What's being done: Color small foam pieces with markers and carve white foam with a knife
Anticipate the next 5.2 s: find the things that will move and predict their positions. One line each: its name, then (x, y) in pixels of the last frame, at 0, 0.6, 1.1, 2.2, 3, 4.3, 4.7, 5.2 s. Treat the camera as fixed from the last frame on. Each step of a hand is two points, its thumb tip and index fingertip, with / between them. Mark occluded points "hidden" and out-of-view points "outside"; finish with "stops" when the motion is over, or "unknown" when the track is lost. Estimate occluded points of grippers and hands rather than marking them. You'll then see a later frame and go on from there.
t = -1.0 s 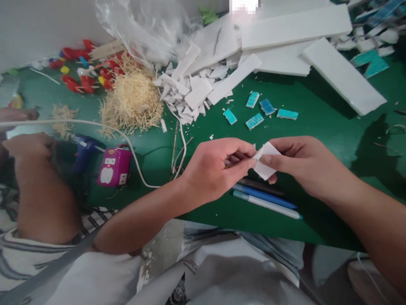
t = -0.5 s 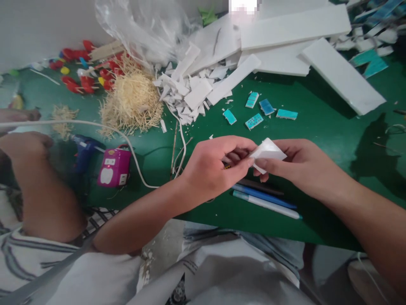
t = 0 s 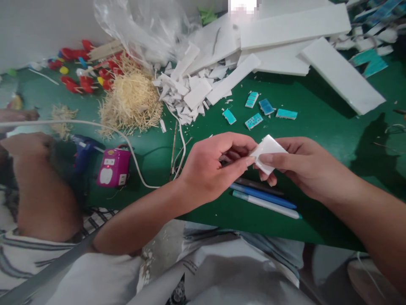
small white foam piece: (268, 154) (286, 135) (272, 144) (260, 151) stops
yellow utility knife: hidden (223, 164) (225, 157) (239, 156) hidden hidden hidden hidden
left hand: (253, 158)/(259, 156) (220, 138)/(217, 131) (218, 162)/(215, 159) (229, 163)/(245, 144) (235, 166)/(249, 151) (234, 168)/(251, 150) (231, 170)/(248, 150) (227, 173)/(248, 152)
right hand: (247, 163)/(258, 167) (277, 136)/(261, 126) (287, 144)/(260, 130) (264, 155)/(262, 145) (262, 151)/(264, 146) (261, 151)/(265, 146) (261, 151)/(265, 148) (259, 151)/(259, 149)

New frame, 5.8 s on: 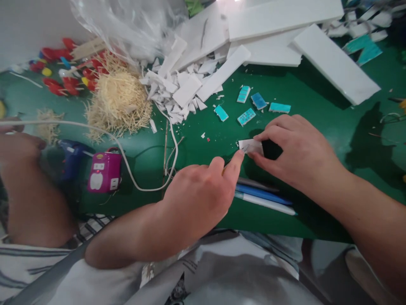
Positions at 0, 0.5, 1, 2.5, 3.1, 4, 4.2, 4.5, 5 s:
small white foam piece: (252, 147) (252, 147) (254, 146) (255, 148) (253, 149) (257, 161) (257, 158) (256, 152) (255, 148)
yellow utility knife: hidden hidden (231, 160) (203, 188) (203, 188) (203, 188) (203, 188) (203, 188) hidden
left hand: (216, 175)/(238, 153) (212, 178)/(235, 157) (206, 183)/(229, 160) (249, 153)/(247, 154) (256, 161)/(248, 157) (272, 176)/(247, 169) (268, 170)/(245, 165) (274, 155)/(241, 161) (249, 149)/(245, 153)
right hand: (252, 148)/(254, 147) (251, 148)/(254, 147) (255, 148)/(258, 147) (253, 146)/(249, 128) (248, 146)/(250, 140) (242, 161)/(258, 158) (250, 150)/(253, 148) (254, 158)/(242, 147) (243, 150)/(250, 156)

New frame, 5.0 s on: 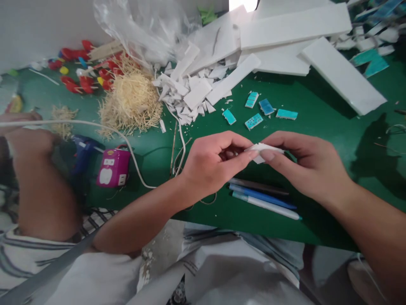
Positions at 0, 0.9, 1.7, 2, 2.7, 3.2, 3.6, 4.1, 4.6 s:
small white foam piece: (264, 152) (260, 156) (260, 157) (273, 138) (276, 133) (275, 134) (279, 134) stops
yellow utility knife: hidden hidden hidden (224, 161) (233, 143) (238, 149) (239, 151) stops
left hand: (257, 152)/(254, 155) (256, 152)/(250, 155) (254, 151)/(246, 152) (226, 169)/(215, 161) (234, 156)/(244, 123) (239, 162)/(251, 128) (241, 163)/(252, 130) stops
right hand: (252, 152)/(258, 159) (254, 151)/(258, 152) (254, 147)/(251, 145) (270, 128)/(268, 126) (274, 126)/(274, 119) (270, 127)/(272, 124) (274, 124)/(274, 120) stops

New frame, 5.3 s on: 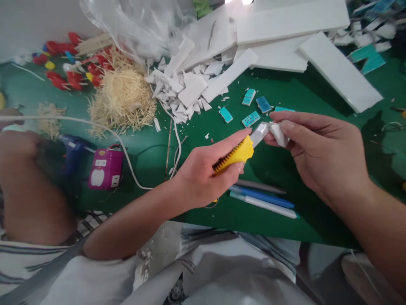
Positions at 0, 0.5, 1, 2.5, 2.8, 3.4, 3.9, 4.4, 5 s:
small white foam piece: (278, 134) (282, 127) (263, 141) (259, 145) (255, 146) stops
yellow utility knife: (237, 153) (231, 144) (228, 140) (226, 145) (225, 144) (240, 145) (242, 144) (244, 145) (233, 154)
left hand: (239, 165)/(251, 131) (232, 155)/(240, 125) (228, 148)/(236, 125) (222, 148)/(230, 129) (219, 151)/(228, 132) (227, 164)/(238, 148) (228, 163)/(239, 148) (229, 164)/(242, 149) (223, 161)/(243, 146)
right hand: (274, 122)/(275, 117) (281, 125)/(280, 112) (262, 141)/(264, 137) (267, 153)/(251, 147) (259, 152)/(253, 141) (254, 148)/(264, 148) (258, 148)/(256, 136) (255, 148)/(258, 143) (255, 148)/(258, 145)

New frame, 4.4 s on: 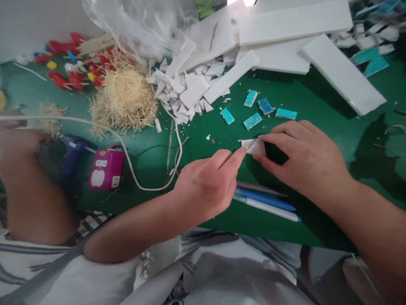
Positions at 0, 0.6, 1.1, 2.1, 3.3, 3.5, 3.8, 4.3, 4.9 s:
small white foam piece: (256, 147) (255, 146) (253, 146) (255, 153) (255, 160) (273, 158) (273, 140) (268, 145) (265, 148)
yellow utility knife: (246, 147) (234, 156) (226, 165) (218, 180) (215, 183) stops
tiny white foam offcut: hidden hidden hidden hidden hidden (221, 124) (203, 104) hidden hidden
left hand: (231, 166)/(244, 151) (224, 163)/(245, 148) (216, 171)/(237, 156) (244, 160)/(241, 149) (249, 159)/(247, 161) (233, 133)/(227, 136) (205, 116)/(205, 101) (248, 146)/(249, 148) (241, 146)/(244, 157)
right hand: (257, 150)/(259, 145) (257, 150)/(259, 146) (255, 149)/(261, 149) (262, 156)/(251, 138) (246, 168)/(256, 170) (259, 160)/(269, 163) (265, 140)/(273, 142) (259, 141)/(266, 136) (252, 150)/(266, 140)

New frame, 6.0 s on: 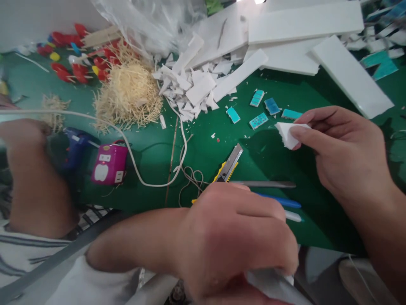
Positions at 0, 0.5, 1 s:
small white foam piece: (291, 135) (279, 139) (268, 146)
left hand: (332, 269)/(270, 279) (261, 189)/(247, 192) (211, 178)/(221, 164)
right hand: (285, 130)/(295, 126) (279, 137)/(273, 131) (276, 150)/(265, 137)

